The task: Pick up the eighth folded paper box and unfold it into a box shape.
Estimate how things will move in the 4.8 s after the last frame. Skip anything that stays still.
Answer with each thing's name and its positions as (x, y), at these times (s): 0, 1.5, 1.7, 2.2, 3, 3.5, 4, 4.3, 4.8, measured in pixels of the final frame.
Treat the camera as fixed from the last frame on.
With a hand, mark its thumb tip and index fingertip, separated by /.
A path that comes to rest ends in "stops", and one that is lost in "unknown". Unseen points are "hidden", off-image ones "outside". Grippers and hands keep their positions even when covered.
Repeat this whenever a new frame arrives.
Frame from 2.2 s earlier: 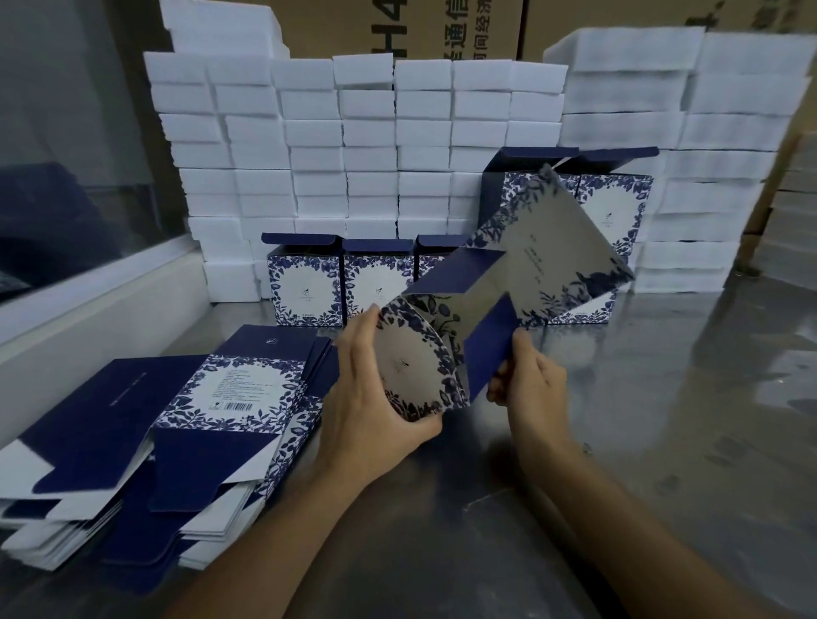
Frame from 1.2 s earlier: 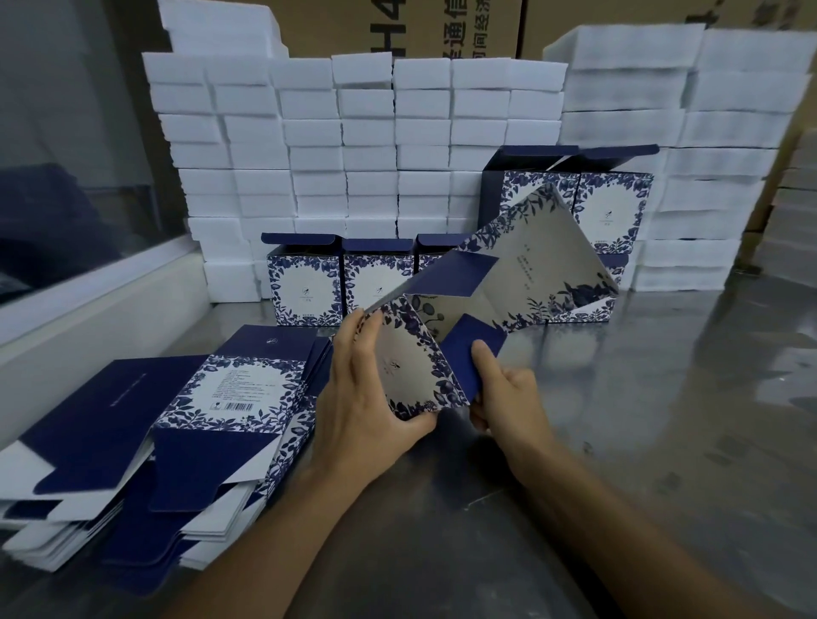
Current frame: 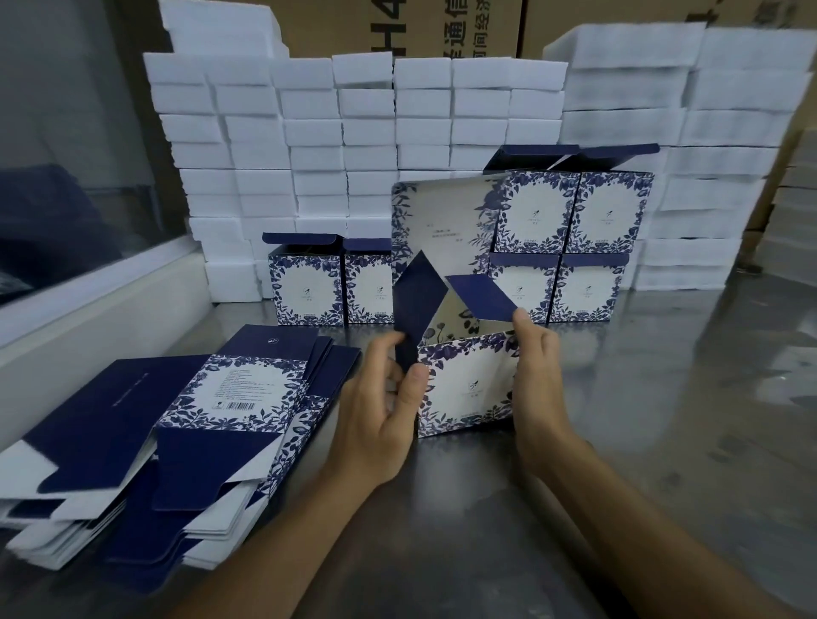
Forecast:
navy and white floral paper box: (460, 351) (426, 361) (426, 361) (441, 358) (444, 364) (423, 364) (439, 376) (439, 368) (446, 366)
left hand: (417, 361)/(413, 339) (386, 346)/(397, 370) (399, 369)/(399, 404) (427, 377)/(419, 427) (378, 345)/(396, 350) (411, 348)/(362, 307) (406, 349)/(386, 312) (427, 359)/(395, 293) (412, 359)/(409, 318)
right hand: (521, 315)/(504, 333) (470, 327)/(476, 304) (450, 339)/(474, 303) (465, 327)/(491, 298) (505, 312)/(467, 326) (491, 335)/(486, 329) (504, 309)/(459, 326) (504, 311)/(496, 296) (430, 349)/(431, 324)

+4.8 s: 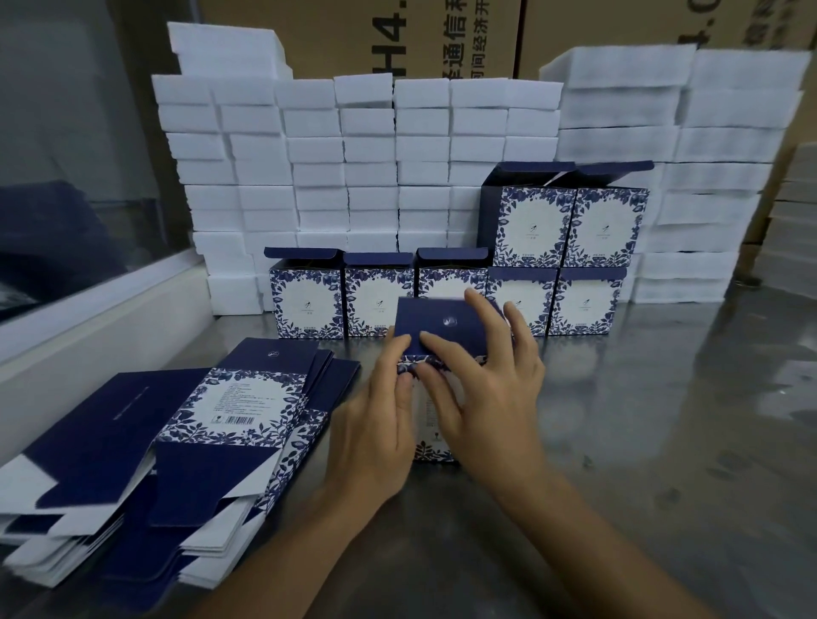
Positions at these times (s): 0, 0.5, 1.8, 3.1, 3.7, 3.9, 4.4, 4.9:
left hand: (409, 374)/(407, 333) (411, 369)/(417, 344) (432, 385)/(393, 330) (431, 379)/(406, 326) (409, 368)/(405, 337) (404, 367)/(403, 333) (403, 367)/(402, 331) (414, 375)/(398, 328)
right hand: (427, 364)/(428, 338) (432, 354)/(433, 359) (496, 349)/(497, 335) (431, 360)/(440, 351) (433, 359)/(435, 346) (462, 355)/(468, 341) (485, 351)/(484, 332) (491, 356)/(485, 334)

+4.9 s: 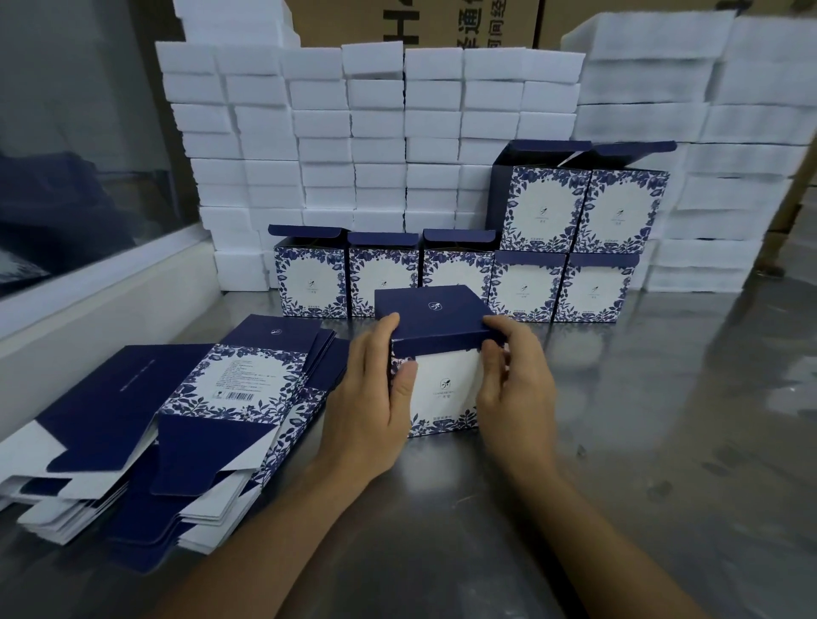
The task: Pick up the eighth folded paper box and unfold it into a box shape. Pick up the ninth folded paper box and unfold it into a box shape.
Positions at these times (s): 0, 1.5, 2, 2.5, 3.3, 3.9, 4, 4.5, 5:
navy and white floral paper box: (438, 361) (456, 206) (460, 201) stops
navy and white floral paper box: (207, 396) (207, 396) (207, 396) (207, 396) (210, 401) (208, 397) (212, 390) (299, 333) (429, 365)
left hand: (410, 359)/(396, 311) (383, 357)/(387, 372) (390, 366)/(392, 379) (399, 373)/(399, 387) (289, 370)/(248, 360) (279, 378)/(268, 363) (274, 378)/(274, 374) (364, 366)/(386, 350) (354, 343)/(335, 313)
right hand: (489, 343)/(485, 320) (434, 222)/(469, 192) (427, 325)/(448, 317) (467, 364)/(462, 383) (469, 359)/(465, 378) (468, 359)/(464, 377) (468, 360)/(464, 377) (434, 344)/(419, 363) (524, 345)/(505, 362)

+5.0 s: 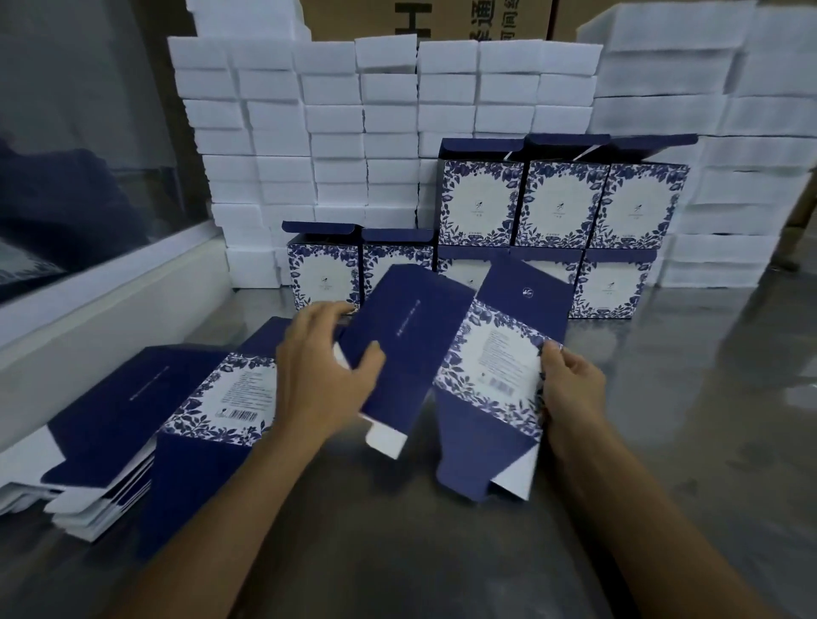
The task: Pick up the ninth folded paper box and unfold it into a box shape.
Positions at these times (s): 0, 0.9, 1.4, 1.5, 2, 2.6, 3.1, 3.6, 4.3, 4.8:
navy and white floral paper box: (453, 364) (426, 341) (451, 351) (459, 349) (414, 323) (465, 351) (428, 333) (426, 331) (443, 331) (430, 321)
left hand: (375, 342)/(355, 311) (408, 329)/(438, 350) (441, 340)/(430, 314) (445, 356)/(433, 313) (350, 305)/(388, 320) (392, 333)/(399, 355) (343, 310)/(362, 334) (345, 314)/(363, 340) (404, 353)/(402, 399) (407, 364)/(420, 376)
right hand: (545, 343)/(526, 361) (482, 313)/(456, 300) (512, 316)/(511, 290) (515, 317)/(498, 298) (464, 353)/(463, 311) (585, 287)/(599, 287) (510, 375)/(495, 316) (464, 387)/(469, 330) (491, 336)/(515, 350) (439, 366)/(454, 410)

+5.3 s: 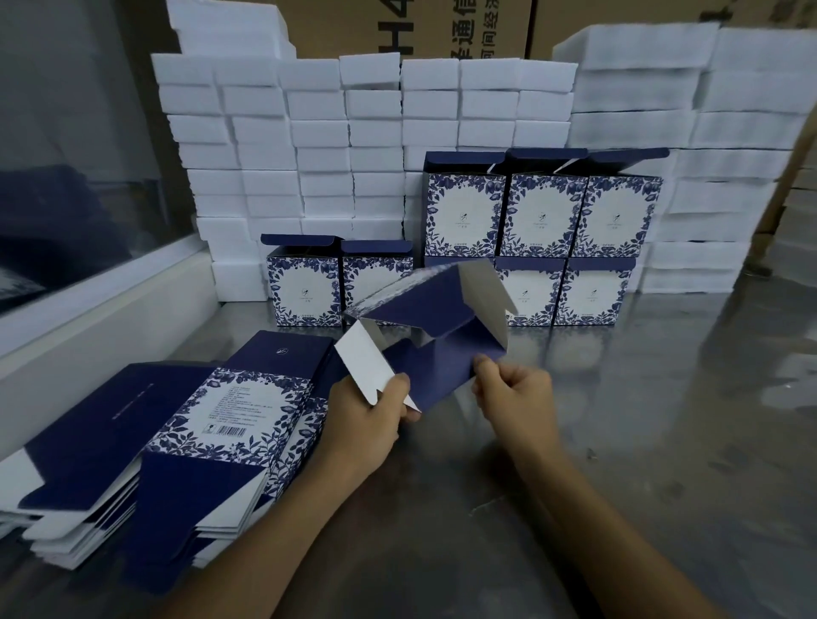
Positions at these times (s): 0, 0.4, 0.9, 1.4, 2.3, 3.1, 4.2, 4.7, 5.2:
navy and white floral paper box: (425, 334) (424, 336) (433, 341) (402, 351) (428, 361) (421, 358) (431, 365) (434, 363) (439, 359)
left hand: (405, 377)/(419, 400) (401, 380)/(407, 412) (399, 379)/(384, 304) (374, 329)/(364, 336) (407, 349)/(391, 347) (395, 346)/(380, 337) (380, 356)/(369, 384) (397, 381)/(368, 421) (416, 405)/(378, 433)
right hand: (473, 360)/(482, 406) (479, 352)/(476, 405) (492, 360)/(503, 373) (462, 339)/(441, 329) (484, 353)/(500, 376) (455, 406)/(484, 414) (479, 321)/(485, 359) (484, 320)/(484, 352) (498, 314)/(485, 355)

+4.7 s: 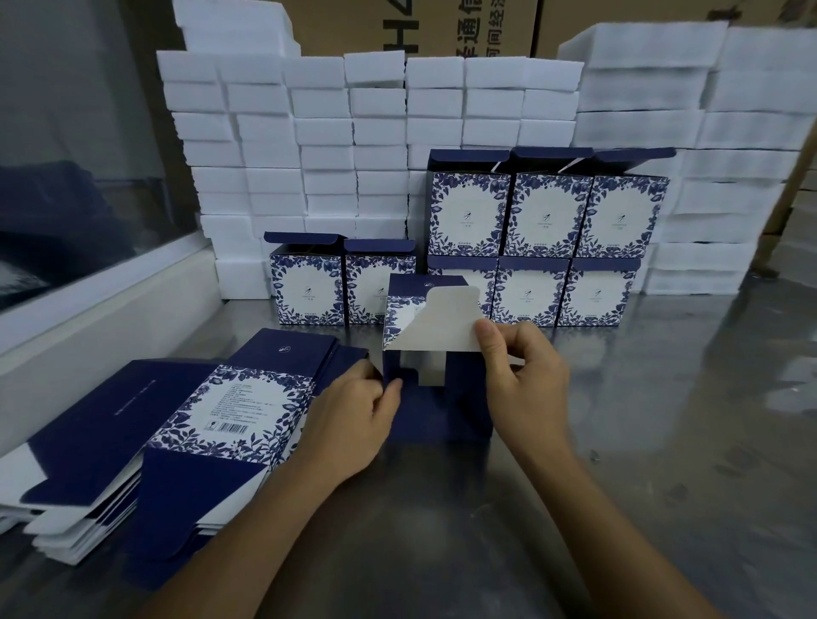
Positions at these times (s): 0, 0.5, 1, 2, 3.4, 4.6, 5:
left hand: (399, 380)/(370, 420) (418, 404)/(379, 433) (398, 357)/(400, 333) (397, 351)/(402, 340) (421, 380)/(375, 324) (422, 386)/(381, 330) (456, 418)/(358, 315)
right hand: (487, 319)/(487, 352) (501, 313)/(488, 354) (463, 361)/(461, 348) (451, 355)/(461, 341) (475, 348)/(480, 335) (459, 357)/(454, 332) (502, 335)/(487, 354)

